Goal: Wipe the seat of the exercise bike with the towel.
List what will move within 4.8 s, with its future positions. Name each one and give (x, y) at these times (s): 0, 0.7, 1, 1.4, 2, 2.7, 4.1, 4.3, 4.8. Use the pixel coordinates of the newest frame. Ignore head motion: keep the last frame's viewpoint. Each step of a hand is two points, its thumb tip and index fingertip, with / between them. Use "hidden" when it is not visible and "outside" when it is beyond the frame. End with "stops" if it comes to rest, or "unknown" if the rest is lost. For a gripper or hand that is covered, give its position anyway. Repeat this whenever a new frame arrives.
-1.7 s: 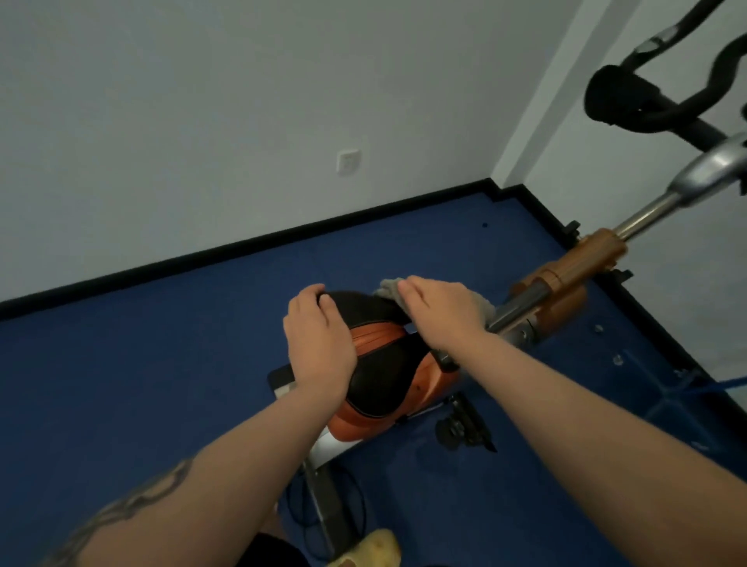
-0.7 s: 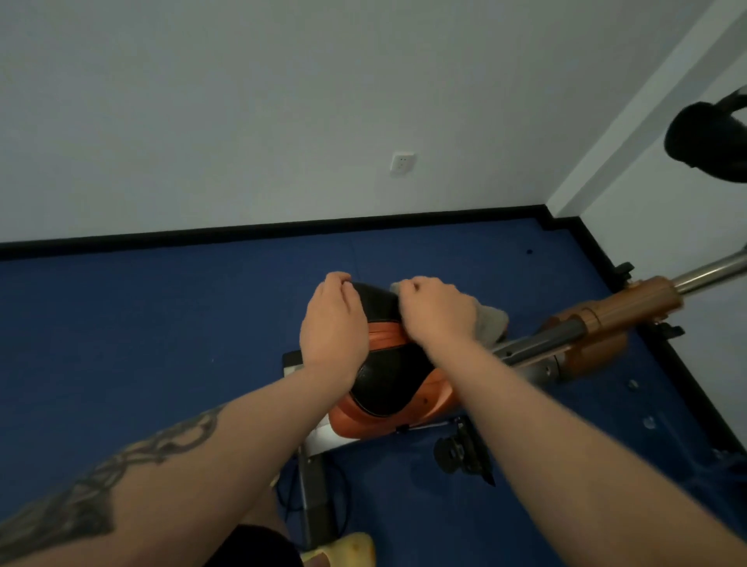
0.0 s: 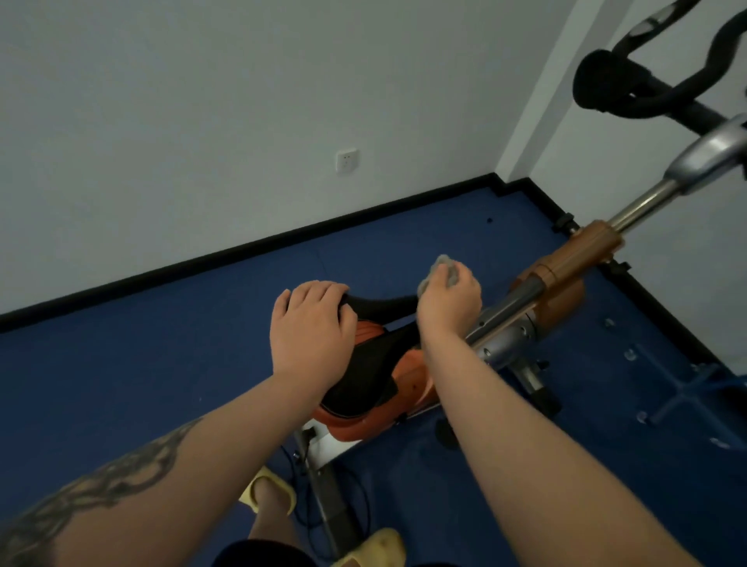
gray towel: (441, 272) (419, 328) (429, 308) (384, 328) (324, 328) (395, 361) (382, 297) (395, 306) (260, 337)
left hand: (342, 301)/(344, 286) (353, 293)/(349, 292) (366, 298)/(363, 310) (338, 273)/(353, 286) (305, 303)/(331, 282) (342, 303)/(370, 295) (311, 314)/(316, 284) (300, 345)/(279, 300) (334, 352)/(269, 329)
right hand: (446, 264)/(450, 260) (405, 330)/(427, 324) (419, 310)/(463, 306) (372, 335)/(412, 323) (301, 351)/(342, 329) (389, 356)/(409, 364) (380, 275)/(382, 282) (304, 284)/(299, 279) (251, 330)/(266, 333)

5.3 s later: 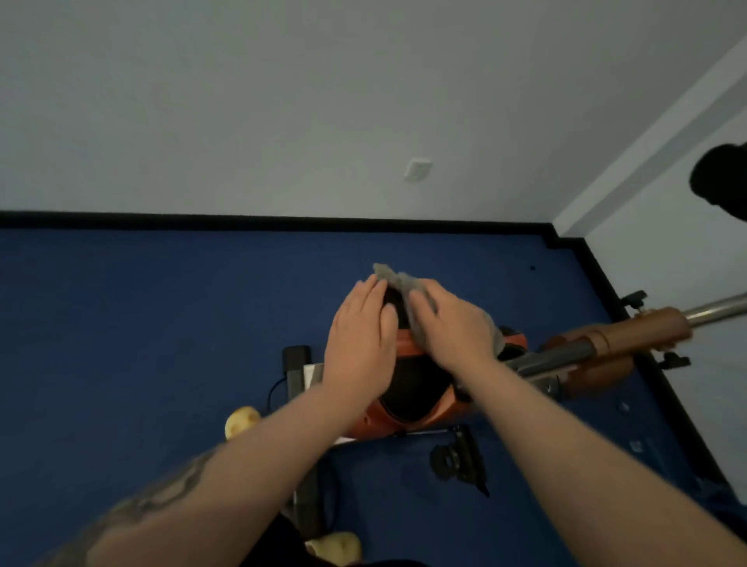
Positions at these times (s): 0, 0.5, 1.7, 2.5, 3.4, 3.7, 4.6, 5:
gray towel: (411, 297) (463, 311) (483, 340) (449, 340) (442, 388) (450, 370) (486, 357) (434, 326)
left hand: (383, 305)/(383, 278) (403, 289)/(406, 294) (429, 296)/(410, 314) (437, 299)/(422, 318) (436, 298)/(418, 315) (435, 295)/(416, 316) (386, 278)/(401, 280) (389, 282)/(406, 285)
right hand: (413, 292)/(410, 284) (475, 311)/(471, 305) (467, 342)/(511, 355) (426, 334)/(459, 344) (437, 374)/(449, 386) (433, 356)/(464, 371) (434, 306)/(436, 291) (412, 339)/(443, 311)

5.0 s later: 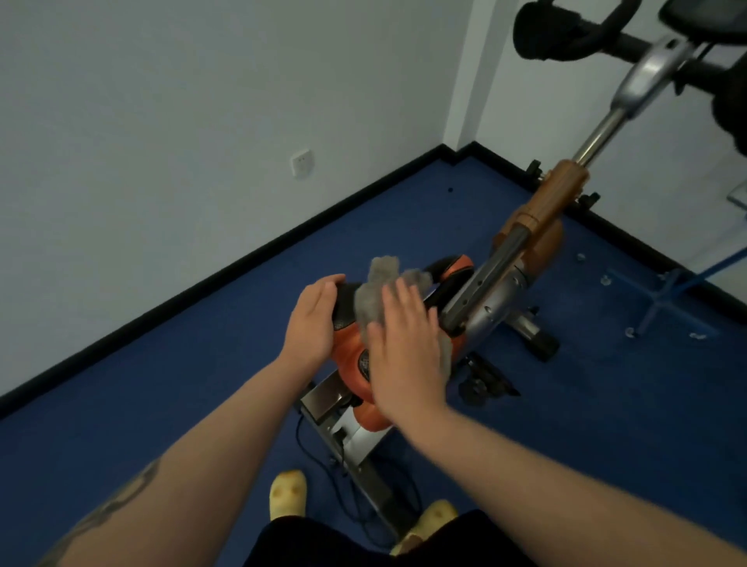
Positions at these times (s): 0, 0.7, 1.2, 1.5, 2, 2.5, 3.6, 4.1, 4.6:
gray towel: (385, 295) (376, 304) (392, 371) (402, 378) (398, 362) (439, 309) (411, 294) (370, 289) (391, 302)
left hand: (326, 281)/(344, 274) (344, 287)/(352, 279) (380, 281)/(398, 270) (380, 282)/(398, 271) (378, 284)/(397, 273) (357, 277)/(372, 277) (304, 317)/(314, 299) stops
right hand: (373, 317)/(385, 278) (378, 307)/(397, 276) (422, 371)/(432, 367) (446, 356)/(424, 358) (434, 309)/(448, 326) (446, 234)/(447, 247) (329, 292)/(323, 278) (361, 324)/(341, 287) (379, 286)/(366, 265)

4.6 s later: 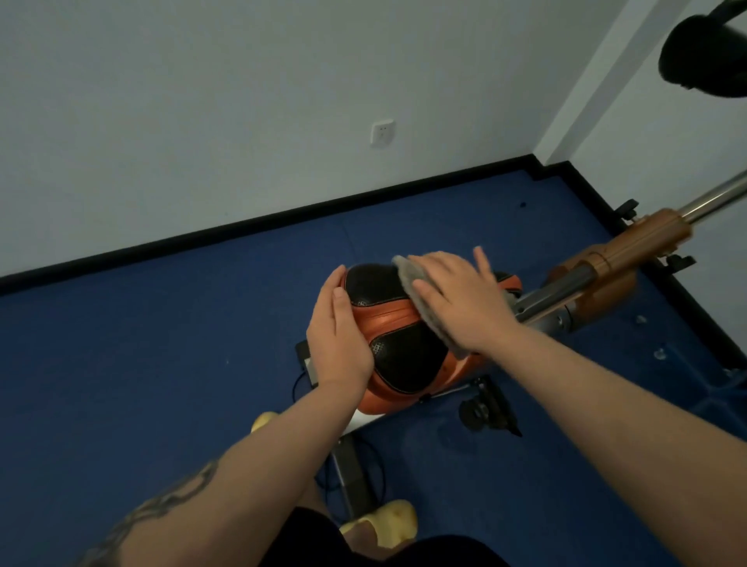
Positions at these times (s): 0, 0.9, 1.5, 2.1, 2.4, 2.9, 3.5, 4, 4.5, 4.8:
gray towel: (423, 298) (430, 280) (415, 357) (449, 333) (471, 312) (492, 295) (478, 293) (498, 275) (512, 263) (434, 289)
left hand: (334, 288)/(344, 267) (349, 285)/(367, 261) (424, 273)/(435, 279) (421, 270)/(432, 282) (422, 271)/(438, 276) (391, 252)/(395, 264) (392, 255)/(400, 266) (392, 256)/(401, 266) (391, 255)/(401, 264) (366, 248)/(388, 253)
right hand: (417, 278)/(410, 252) (395, 323)/(409, 279) (435, 337)/(462, 332) (455, 319)/(458, 325) (471, 291)/(508, 312) (407, 258)/(403, 276) (472, 252)/(473, 281) (502, 268)/(537, 270) (481, 258)/(464, 277) (386, 309)/(384, 274)

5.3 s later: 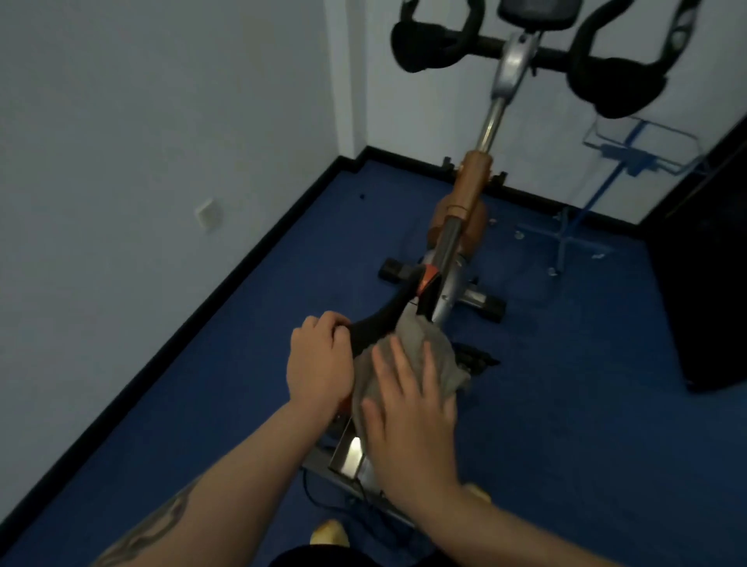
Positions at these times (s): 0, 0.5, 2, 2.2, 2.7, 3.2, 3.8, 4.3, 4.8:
gray towel: (411, 348) (411, 388) (345, 371) (332, 387) (327, 362) (376, 308) (396, 284) (414, 336) (414, 370)
left hand: (334, 322)/(348, 322) (337, 323)/(354, 316) (329, 391)/(297, 381) (394, 379)/(348, 393) (405, 379)/(362, 395) (410, 382)/(314, 400) (354, 354)/(319, 331) (350, 323)/(348, 339) (360, 318)/(356, 326)
right hand: (370, 390)/(377, 342) (419, 377)/(433, 353) (315, 387)/(300, 383) (325, 411)/(330, 408) (310, 372)/(298, 373) (334, 325)/(338, 322) (355, 311)/(357, 317) (388, 359)/(406, 312) (404, 365)/(441, 341)

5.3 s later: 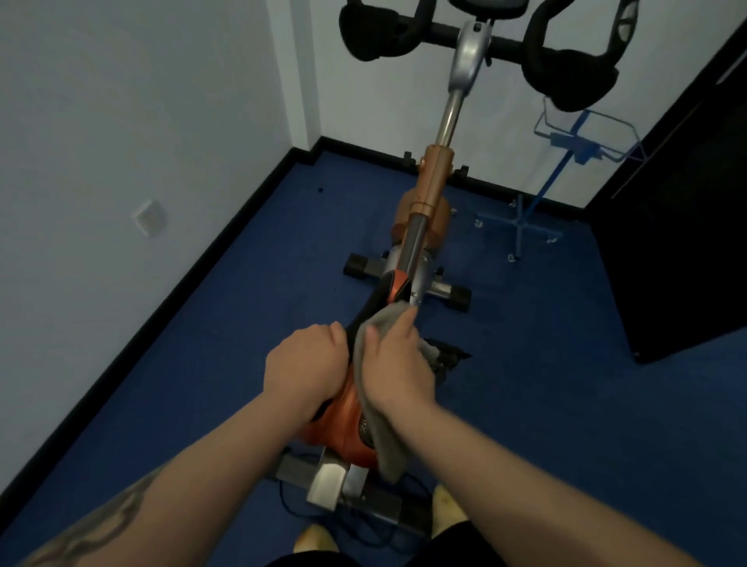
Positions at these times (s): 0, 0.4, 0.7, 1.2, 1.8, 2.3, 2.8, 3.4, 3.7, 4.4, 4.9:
gray towel: (379, 351) (387, 274) (381, 305) (389, 291) (381, 290) (381, 298) (388, 328) (387, 378) (385, 368) (383, 299) (389, 302)
left hand: (333, 338)/(328, 348) (331, 328)/(325, 356) (328, 325)/(324, 359) (329, 326)/(327, 359) (328, 326)/(327, 353) (327, 319)/(327, 357) (323, 322)/(326, 358) (320, 328)/(324, 361) (315, 331)/(328, 343) (283, 368)/(297, 354) (306, 414)/(268, 400)
right hand: (373, 322)/(416, 304) (352, 292)/(357, 309) (369, 266)/(372, 283) (373, 283)/(403, 266) (399, 262)/(412, 267) (393, 271)/(414, 273) (367, 316)/(412, 307) (387, 346)/(400, 330) (367, 361)/(401, 333) (321, 333)/(307, 335) (323, 325)/(317, 328)

